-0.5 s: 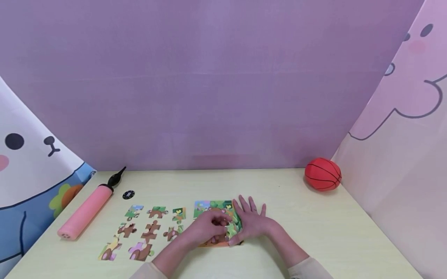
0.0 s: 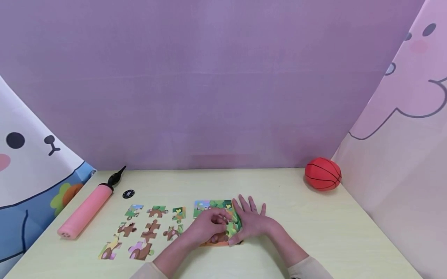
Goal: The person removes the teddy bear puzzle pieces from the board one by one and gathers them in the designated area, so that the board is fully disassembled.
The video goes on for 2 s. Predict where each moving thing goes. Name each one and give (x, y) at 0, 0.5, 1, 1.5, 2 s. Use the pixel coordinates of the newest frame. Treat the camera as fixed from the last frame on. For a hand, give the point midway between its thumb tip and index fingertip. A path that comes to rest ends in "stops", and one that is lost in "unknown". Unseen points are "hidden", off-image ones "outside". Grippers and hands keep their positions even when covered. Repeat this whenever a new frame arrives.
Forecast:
green corner puzzle piece: (232, 229) (227, 227) (213, 233) (196, 243) (182, 249)
left hand: (228, 224) (221, 218) (208, 225) (193, 232) (181, 237)

